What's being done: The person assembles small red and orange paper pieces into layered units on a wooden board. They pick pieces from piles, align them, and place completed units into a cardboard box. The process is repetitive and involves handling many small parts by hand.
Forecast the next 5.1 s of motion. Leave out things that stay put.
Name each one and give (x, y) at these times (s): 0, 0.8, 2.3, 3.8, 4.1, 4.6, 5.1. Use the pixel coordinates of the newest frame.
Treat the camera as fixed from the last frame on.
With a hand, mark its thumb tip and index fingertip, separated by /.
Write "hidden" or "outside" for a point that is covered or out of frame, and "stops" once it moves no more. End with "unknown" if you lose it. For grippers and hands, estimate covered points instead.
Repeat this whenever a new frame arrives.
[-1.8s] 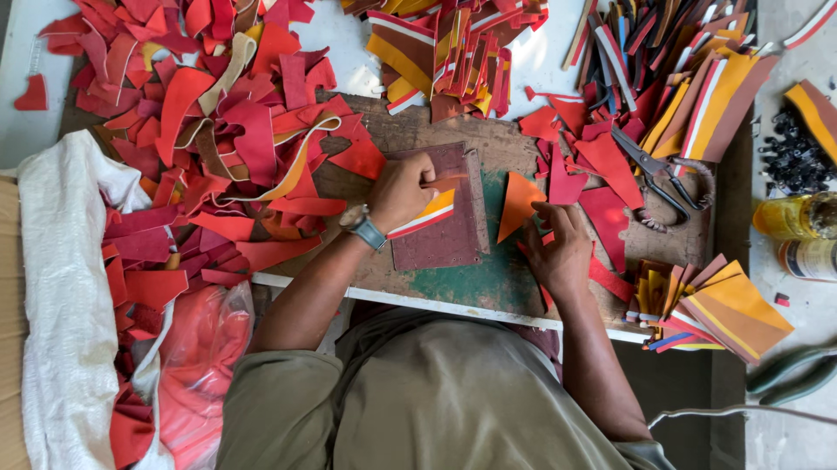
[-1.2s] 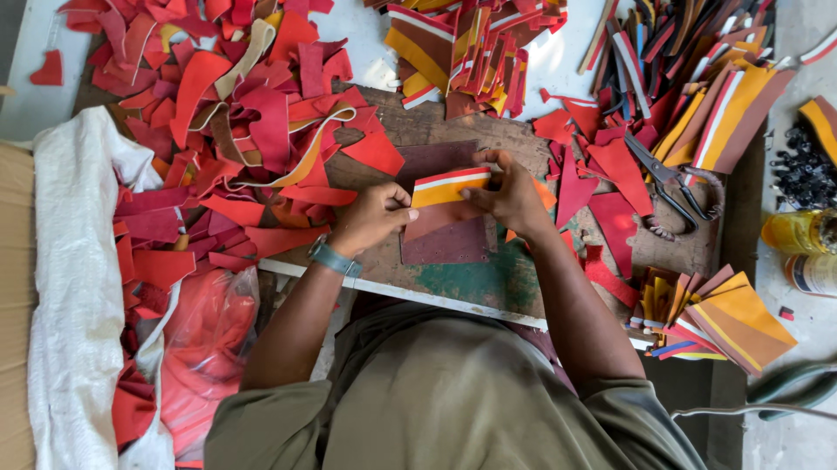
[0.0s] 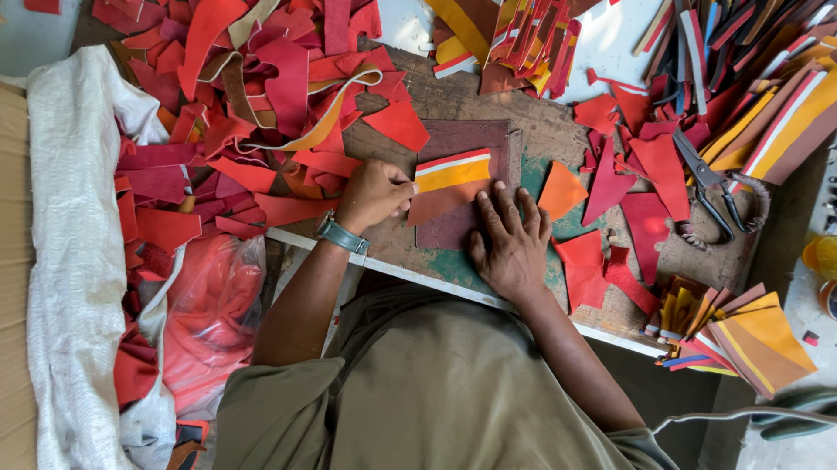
brown, yellow, white and red striped piece: (451, 185) (449, 192) (453, 179) (471, 176) (478, 175) (473, 173) (470, 177)
dark red angular scrap: (645, 228) (645, 228) (645, 228) (645, 228) (645, 228) (639, 207) (688, 204)
left hand: (413, 188)/(410, 196) (415, 195)/(407, 201) (469, 221)/(474, 202) (465, 203)/(484, 186) (469, 204)/(488, 187) (468, 203)/(484, 185) (475, 210)/(483, 188)
right hand: (475, 235)/(483, 193) (475, 236)/(474, 201) (468, 265)/(471, 253) (471, 268)/(464, 243) (507, 278)/(503, 247) (622, 215)/(638, 204) (671, 221)/(710, 191)

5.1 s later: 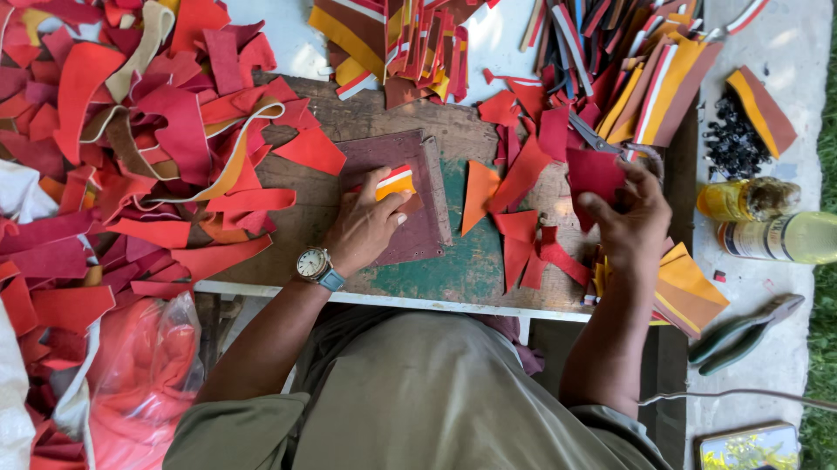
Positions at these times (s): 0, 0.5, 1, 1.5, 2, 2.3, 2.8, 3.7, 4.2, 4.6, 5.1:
orange triangular piece: (479, 192) (479, 192) (479, 192) (479, 192) (479, 192) (479, 192) (469, 186) (426, 186) stops
dark red angular scrap: (592, 179) (435, 190) (432, 187) (429, 189) (540, 142) stops
left hand: (404, 218)/(407, 195) (403, 222)/(404, 192) (403, 221)/(405, 192) (402, 223)/(404, 183) (403, 220)/(404, 185) (403, 221)/(404, 186) (398, 219)/(400, 193) (389, 216)/(406, 187) (390, 218)/(387, 170) (388, 222)/(404, 190) (392, 226)/(407, 188)
right hand: (581, 197)/(608, 164) (443, 190)/(457, 174) (443, 186)/(459, 166) (438, 188)/(452, 169) (538, 207)/(549, 204) (502, 191)/(511, 171) (487, 165)/(487, 153) (455, 192)/(460, 171) (427, 223)/(429, 192) (426, 226)/(428, 199) (425, 217)/(432, 191)

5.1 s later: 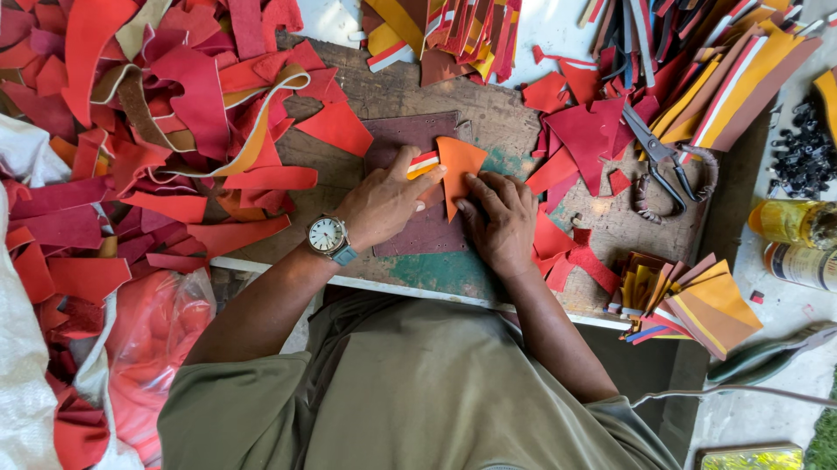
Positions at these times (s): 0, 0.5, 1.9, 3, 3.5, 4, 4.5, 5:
brown, yellow, white and red striped piece: (422, 168) (422, 169) (499, 203) (584, 263) (589, 255) (607, 323) (489, 214) (422, 180)
orange triangular piece: (459, 167) (526, 171) stops
left hand: (421, 207)/(442, 170) (421, 205)/(442, 172) (493, 171)/(487, 162) (532, 254)/(541, 247) (535, 224)/(537, 204) (614, 267)/(618, 232) (454, 216)/(450, 203) (394, 193)/(369, 179)
right hand: (458, 202)/(469, 175) (477, 194)/(488, 166) (572, 200)/(578, 167) (642, 258)/(637, 248) (627, 285)/(642, 269) (604, 309)/(642, 262) (525, 211)/(534, 193) (467, 230)/(472, 203)

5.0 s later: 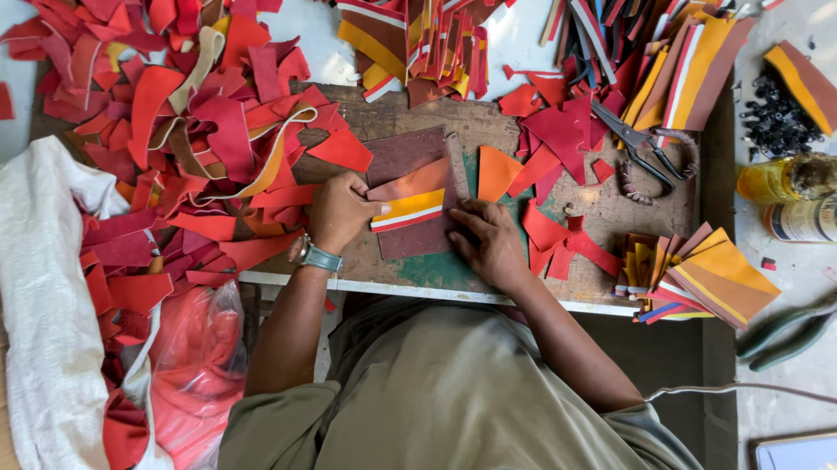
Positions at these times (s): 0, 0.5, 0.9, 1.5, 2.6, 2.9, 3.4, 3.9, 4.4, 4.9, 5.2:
brown, yellow, white and red striped piece: (409, 196) (408, 192) (410, 192) (407, 187) (440, 195) (428, 194) (411, 198) (388, 235) stops
left hand: (386, 210)/(362, 200) (388, 209)/(364, 198) (389, 204)/(367, 194) (383, 200)/(365, 185) (401, 218)/(418, 198) (404, 219)/(413, 202) (404, 226)/(406, 199) (352, 281)/(349, 260) (148, 370)/(125, 360) (126, 218)/(69, 199) (139, 184)/(123, 175)
right hand: (453, 235)/(454, 210) (453, 236)/(454, 210) (553, 439)/(521, 413) (520, 431)/(483, 425) (454, 270)/(442, 219) (446, 267)/(431, 223) (407, 242)/(400, 198) (405, 237)/(385, 199) (406, 232)/(389, 192) (412, 227)/(395, 189) (410, 236)/(392, 202)

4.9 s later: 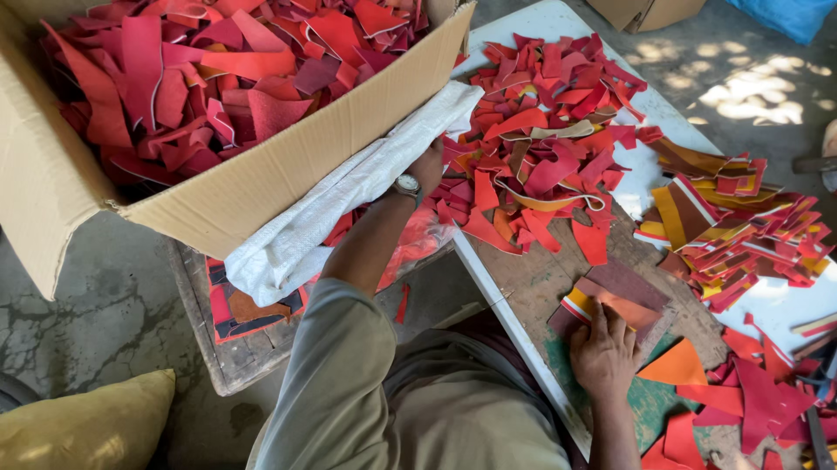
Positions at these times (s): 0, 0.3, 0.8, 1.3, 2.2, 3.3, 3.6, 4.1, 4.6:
brown, yellow, white and red striped piece: (605, 305) (605, 305) (605, 305) (605, 305) (605, 305) (602, 315) (593, 315) (588, 307) (589, 305)
handful of red scraps: hidden hidden hidden hidden (279, 89) (492, 80) (553, 78) (564, 150) (560, 135)
left hand: (434, 158)/(435, 128) (465, 155)/(464, 145) (547, 131)/(557, 133) (557, 152)/(555, 141) (271, 127)/(297, 46) unknown
right hand: (583, 329)/(599, 298) (575, 332)/(590, 303) (569, 333)/(588, 305) (571, 333)/(589, 303) (553, 294)/(576, 253) (581, 330)/(601, 296) (585, 332)/(602, 306) (597, 327)/(612, 304) (604, 321)/(619, 301)

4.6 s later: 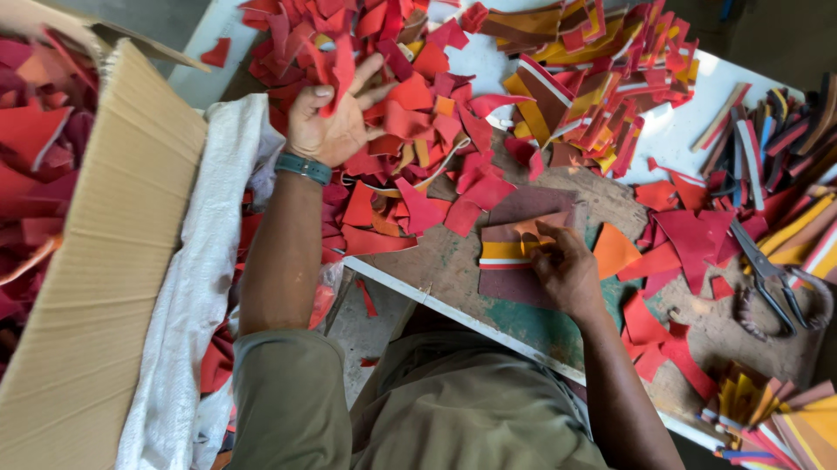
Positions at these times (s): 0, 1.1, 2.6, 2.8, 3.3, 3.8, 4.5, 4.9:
brown, yellow, white and red striped piece: (515, 244) (511, 248) (511, 248) (529, 245) (524, 240) (501, 257) (512, 257) (512, 256)
bright red triangular scrap: hidden (500, 177) (581, 274) (569, 254) (556, 242) (566, 236) stops
left hand: (322, 92)/(371, 54) (491, 158)/(495, 169) (548, 272)/(542, 265) (527, 257)/(534, 245) (540, 271)/(529, 251) (546, 275)/(544, 253) (505, 251)/(527, 233) (511, 248)/(523, 242)
right hand: (535, 253)/(540, 224) (527, 208)/(538, 179) (578, 289)/(599, 257) (565, 278)/(585, 237) (550, 271)/(565, 237) (554, 278)/(563, 245) stops

